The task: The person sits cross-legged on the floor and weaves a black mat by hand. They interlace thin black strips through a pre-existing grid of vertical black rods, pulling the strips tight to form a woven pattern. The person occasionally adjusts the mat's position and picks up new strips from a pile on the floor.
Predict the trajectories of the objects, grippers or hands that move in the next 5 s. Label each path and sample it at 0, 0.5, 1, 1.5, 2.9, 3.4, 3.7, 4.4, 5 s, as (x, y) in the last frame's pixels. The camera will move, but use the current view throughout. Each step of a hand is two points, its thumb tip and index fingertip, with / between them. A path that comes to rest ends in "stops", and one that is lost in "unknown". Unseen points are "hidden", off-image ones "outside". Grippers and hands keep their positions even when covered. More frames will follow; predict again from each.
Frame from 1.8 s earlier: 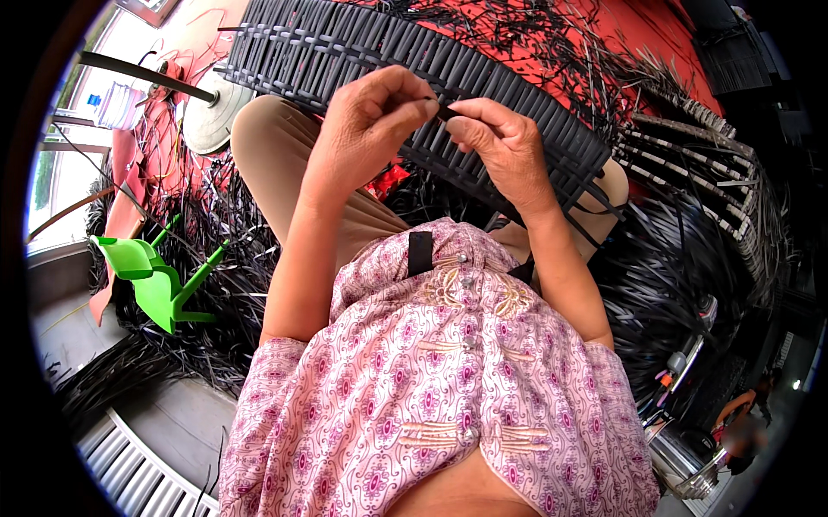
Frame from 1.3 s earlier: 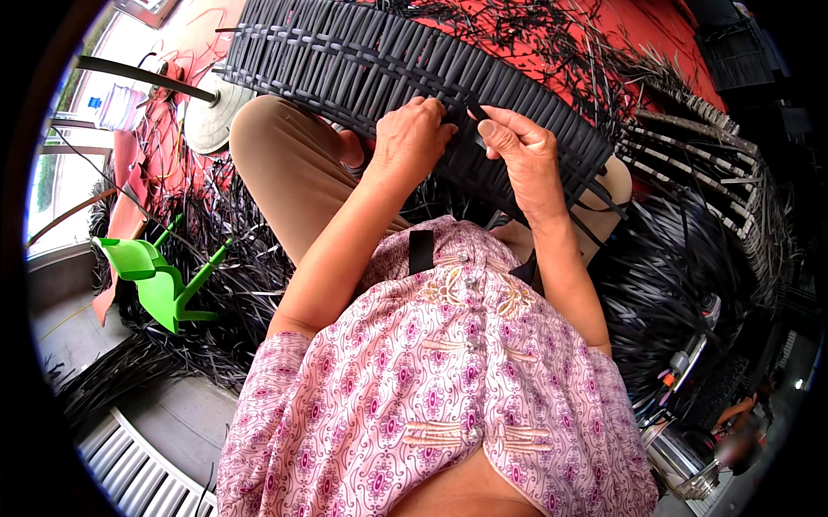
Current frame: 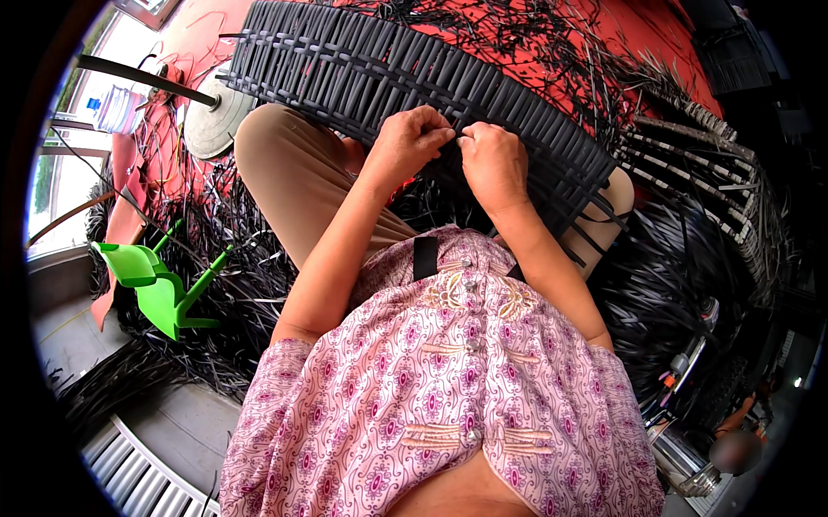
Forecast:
thin black weaving strip: (457, 136) (455, 137) (410, 101) (433, 112) (385, 93) (399, 104) (403, 101) (395, 110) (394, 113)
left hand: (450, 134)/(443, 134) (441, 128)/(436, 132) (401, 105)/(400, 100) (413, 118)/(410, 110) (365, 99)/(361, 97) (387, 116)/(381, 105) (392, 114)/(385, 105) (384, 117)/(389, 101) (382, 120)/(390, 106)
right hand: (463, 138)/(467, 135) (464, 150)/(471, 131) (423, 111)/(423, 98) (450, 115)/(448, 116) (403, 106)/(409, 81) (411, 98)/(411, 102) (411, 106)/(414, 101) (403, 111)/(404, 112) (405, 112)/(406, 114)

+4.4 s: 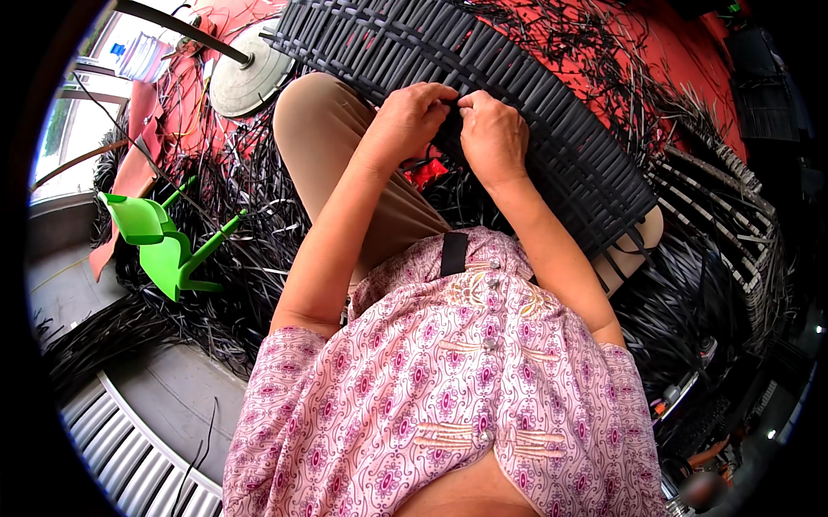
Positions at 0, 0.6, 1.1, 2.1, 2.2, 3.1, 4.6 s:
thin black weaving strip: (457, 102) (454, 105) (456, 103) (397, 45) (414, 46) (431, 88) (371, 36)
left hand: (444, 108)/(452, 92) (441, 110)/(450, 97) (446, 105)/(447, 99) (381, 39)/(378, 30) (392, 39)/(392, 35) (420, 91)/(415, 85) (355, 30)/(355, 29)
right hand: (466, 105)/(465, 106) (467, 107)/(467, 109) (463, 111)/(467, 106) (401, 59)/(402, 51) (422, 57)/(422, 56) (436, 92)/(439, 85) (369, 48)/(372, 39)

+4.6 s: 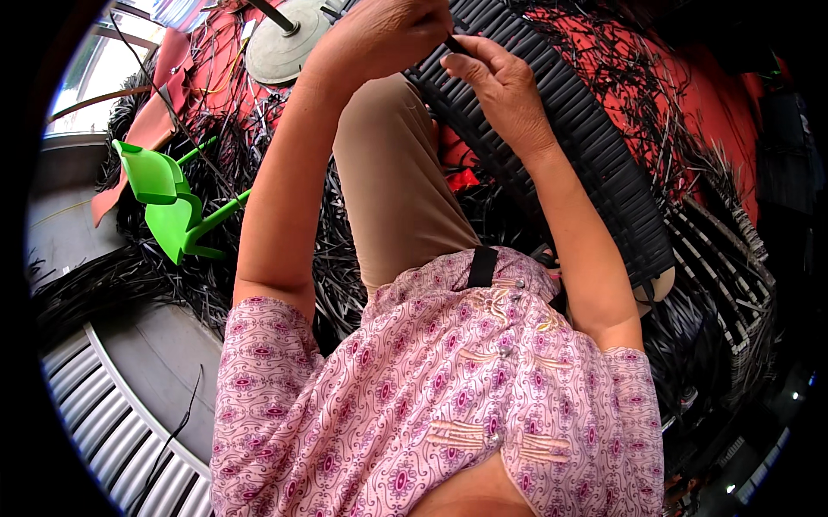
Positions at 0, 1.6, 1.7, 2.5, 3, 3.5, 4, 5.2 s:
black woven mat on metal frame: (543, 93) (543, 93) (543, 93) (543, 93) (543, 93) (522, 103) (548, 109) (620, 185)
thin black weaving strip: (454, 45) (421, 14) (419, 11) (441, 48) (436, 50) hidden hidden (605, 178)
left hand: (441, 35)/(438, 32) outside/(400, 6) outside/(402, 9) (425, 50)/(429, 45) (430, 52)/(431, 46) (352, 11)/(348, 10) (377, 0)/(375, 5) (596, 167)/(612, 158)
right hand: (452, 58)/(453, 48) (421, 32)/(429, 21) (424, 28)/(430, 21) (455, 51)/(461, 60) (444, 50)/(452, 59) (651, 151)/(671, 145) (701, 236)/(691, 233) (631, 177)/(610, 146)

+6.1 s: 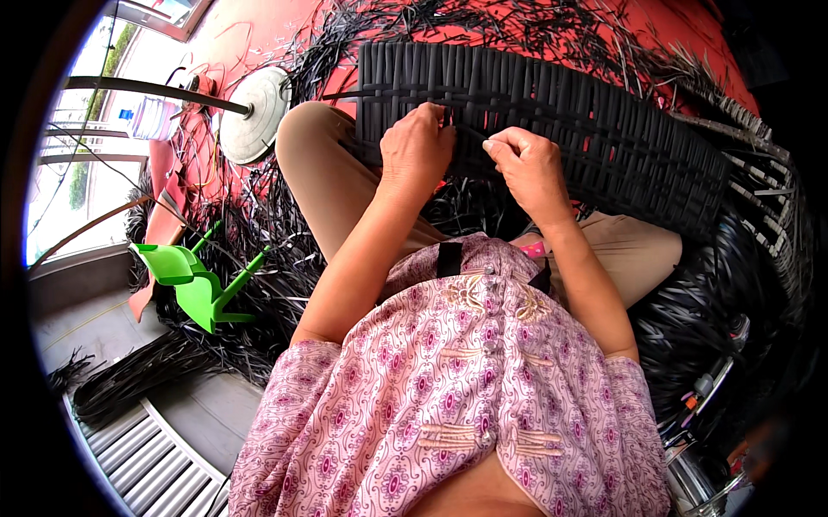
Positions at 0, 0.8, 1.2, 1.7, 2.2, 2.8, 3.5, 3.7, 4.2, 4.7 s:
thin black weaving strip: (468, 131) (464, 125) (460, 127) (458, 128) (405, 120) (372, 109) (422, 127) (418, 131) (413, 134) (354, 128)
left hand: (450, 127)/(437, 116) (447, 128)/(435, 121) (445, 133)/(441, 116) (437, 133)/(434, 124) (378, 127)/(376, 127) (351, 104)/(355, 105) (409, 131)/(404, 125) (408, 133)/(405, 123) (405, 136)/(398, 132) (330, 129)/(328, 132)
right hand: (489, 142)/(490, 146) (480, 128)/(483, 128) (479, 130)/(479, 129) (474, 127)/(477, 128) (461, 128)/(444, 111) (378, 123)/(373, 110) (432, 131)/(441, 136) (425, 133)/(437, 138) (423, 134)/(432, 138) (397, 133)/(396, 112)

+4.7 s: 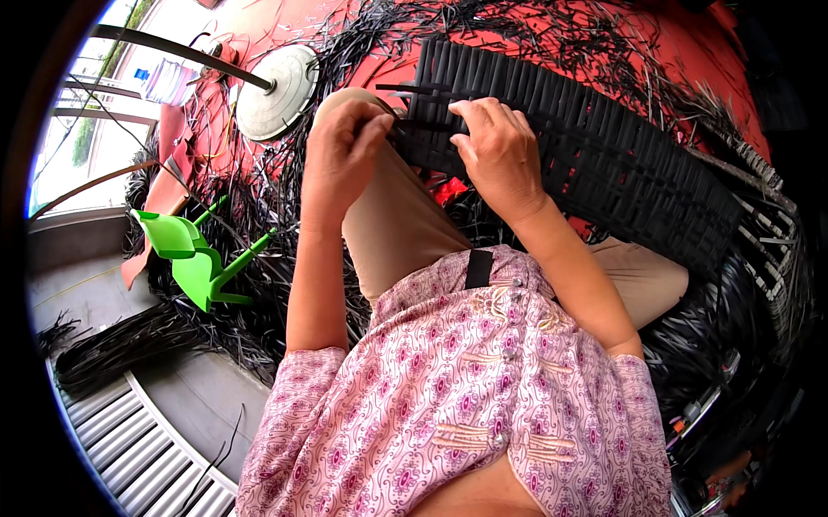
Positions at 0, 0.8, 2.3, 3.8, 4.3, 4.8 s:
black woven mat on metal frame: (585, 145) (585, 145) (572, 139) (624, 57) (645, 74) (644, 59)
thin black weaving strip: (411, 124) (443, 117) (381, 111) hidden hidden hidden
left hand: (387, 120)/(383, 122) (431, 120)/(422, 117) (352, 107)/(349, 98) outside (481, 90)/(475, 99) (463, 86)/(456, 90)
right hand: (454, 137)/(458, 116) (460, 120)/(465, 125) (446, 167)/(448, 127) (659, 40)/(653, 1) (746, 38)/(754, 38) (740, 40)/(748, 32)

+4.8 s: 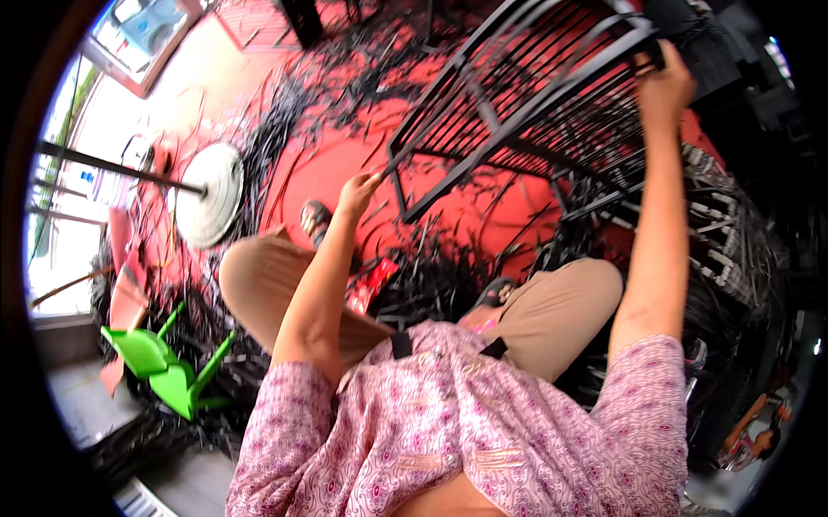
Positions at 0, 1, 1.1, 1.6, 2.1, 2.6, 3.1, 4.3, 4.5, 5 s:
black woven mat on metal frame: (543, 97) (518, 168) (513, 170) (498, 184) (473, 179) (471, 172) (473, 181) (517, 200) stops
left hand: (373, 172)/(368, 176) (403, 165)/(401, 148) (404, 171)/(403, 152) (400, 203)/(415, 181) (409, 214)/(417, 194) (419, 196)/(398, 160) (360, 180)/(334, 166) (412, 204)/(393, 167) (409, 202)/(390, 166) (414, 194)/(394, 158)
right hand: (636, 50)/(644, 37) (378, 227)/(362, 211) (401, 235)/(397, 221) (501, 247)/(521, 221) (498, 235)/(519, 220) (500, 230)/(520, 202) (498, 240)/(523, 217) (576, 259)/(593, 249) (589, 248)/(607, 237) (599, 273)/(614, 264)

